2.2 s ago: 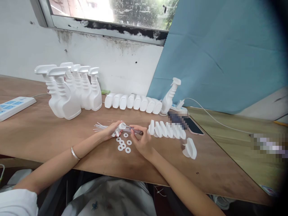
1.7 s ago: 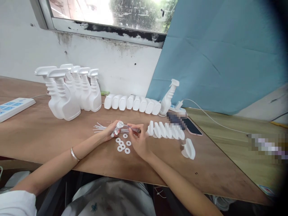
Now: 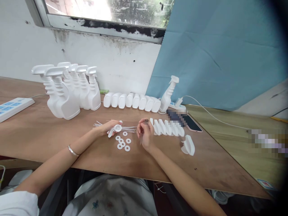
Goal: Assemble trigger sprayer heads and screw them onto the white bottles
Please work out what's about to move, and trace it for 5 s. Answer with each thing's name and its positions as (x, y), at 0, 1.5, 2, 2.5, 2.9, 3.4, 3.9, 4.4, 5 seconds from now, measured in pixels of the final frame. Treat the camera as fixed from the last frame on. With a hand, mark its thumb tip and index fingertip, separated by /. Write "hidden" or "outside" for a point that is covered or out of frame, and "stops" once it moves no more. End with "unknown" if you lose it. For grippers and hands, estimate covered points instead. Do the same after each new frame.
white trigger sprayer head: (115, 130) (148, 130) (178, 153) (180, 150) (181, 149) (183, 147) (184, 144) (188, 144) (185, 146)
clear-handled screwdriver: (143, 130) (119, 148) (109, 165) (204, 152) (191, 148) (183, 153) (184, 149) (186, 150) (135, 152)
left hand: (123, 123)/(119, 129) (145, 131)/(149, 129) (179, 152)/(183, 153) unknown
right hand: (140, 123)/(140, 124) (122, 146)/(121, 145) (118, 158)/(121, 156) (203, 146)/(205, 142) (192, 146)/(195, 146) (184, 149)/(189, 149) (186, 147)/(189, 146) (183, 148)/(185, 145) (135, 153)/(130, 143)

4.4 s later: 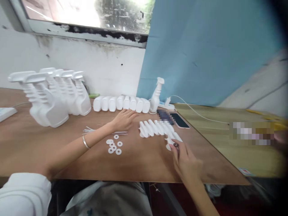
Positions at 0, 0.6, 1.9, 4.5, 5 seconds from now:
white trigger sprayer head: (171, 141) (162, 143) stops
clear-handled screwdriver: (176, 147) (124, 155) hidden (121, 156) (121, 156)
white plastic bottle: (83, 100) (83, 98) (112, 152) hidden (75, 136)
white trigger sprayer head: (78, 76) (78, 76) (157, 122) hidden (144, 169)
left hand: (131, 121)/(136, 116) (86, 105)/(77, 100) (83, 180)/(87, 155) unknown
right hand: (169, 145)/(171, 142) (125, 155)/(120, 146) (150, 115)/(148, 120) unknown

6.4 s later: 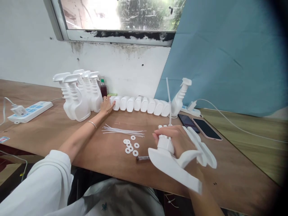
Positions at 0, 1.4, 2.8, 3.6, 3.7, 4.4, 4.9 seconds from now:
clear-handled screwdriver: (144, 158) (144, 158) (144, 158) (138, 139) (145, 125) (136, 136) (141, 132)
white trigger sprayer head: (173, 163) (88, 146) (116, 116) (124, 123) (124, 123) (128, 128) (128, 127)
thin white dip tube: (169, 101) (191, 206) (126, 124) hidden hidden hidden hidden
left hand: (115, 101)/(111, 97) (81, 143)/(95, 145) (118, 111)/(121, 114) (126, 120)/(128, 122) (127, 121)/(129, 123) (130, 123)/(131, 129) (130, 123)/(130, 130)
right hand: (158, 137)/(156, 136) (172, 166)/(167, 178) (129, 125)/(129, 125) (139, 142)/(140, 139) (146, 129)/(148, 126) (136, 136)/(136, 137) (138, 132)/(143, 132)

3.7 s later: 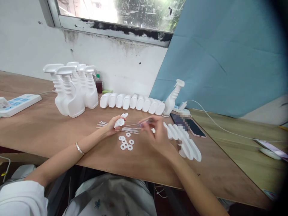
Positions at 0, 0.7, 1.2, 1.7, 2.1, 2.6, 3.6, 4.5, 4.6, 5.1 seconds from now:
clear-handled screwdriver: (145, 122) (134, 133) (139, 129) (142, 126) (145, 124) (143, 125) (139, 142) (172, 176) (177, 182) (186, 179)
white trigger sprayer head: (121, 121) (124, 125) (125, 125) (124, 125) (124, 126) (123, 127) (124, 123) (150, 142) (169, 153) (181, 148)
left hand: (123, 119)/(126, 121) (127, 121)/(127, 127) (126, 121)/(127, 127) (126, 121)/(126, 127) (127, 123)/(123, 129) (128, 126)/(127, 126) (126, 119)/(126, 125) (140, 142)/(143, 141) (140, 142)/(141, 145) (139, 141)/(138, 142)
right hand: (143, 126)/(145, 123) (132, 133)/(133, 134) (135, 130)/(140, 129) (138, 125)/(145, 125) (140, 122)/(148, 122) (140, 124)/(148, 123) (130, 132)/(130, 132) (152, 146)/(156, 148) (172, 156)/(176, 159) (185, 153)/(189, 155)

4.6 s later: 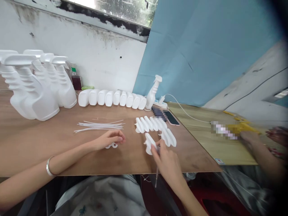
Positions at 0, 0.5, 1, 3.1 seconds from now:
clear-handled screwdriver: (158, 168) (165, 163) (153, 156) (144, 165)
white trigger sprayer head: (150, 144) (160, 137) (161, 138) hidden
white plastic bottle: (67, 91) (67, 91) (67, 91) (117, 151)
white trigger sprayer head: (58, 61) (58, 61) (58, 61) (173, 117)
left hand: (123, 138)/(124, 140) (122, 137)/(122, 138) (98, 114)/(98, 113) unknown
right hand: (153, 146)/(156, 148) (163, 141)/(166, 142) (144, 147)/(145, 146) (166, 111)/(161, 120)

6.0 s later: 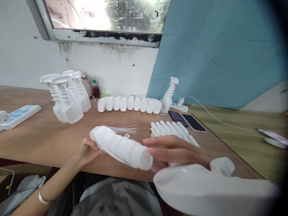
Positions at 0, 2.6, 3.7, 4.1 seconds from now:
white plastic bottle: (119, 147) (161, 111) (146, 112) (146, 112)
white trigger sprayer head: (212, 186) hidden (110, 130) (99, 118)
left hand: (98, 144)/(108, 133) (152, 119)/(156, 113) (114, 136)/(116, 136) (95, 104)/(100, 114)

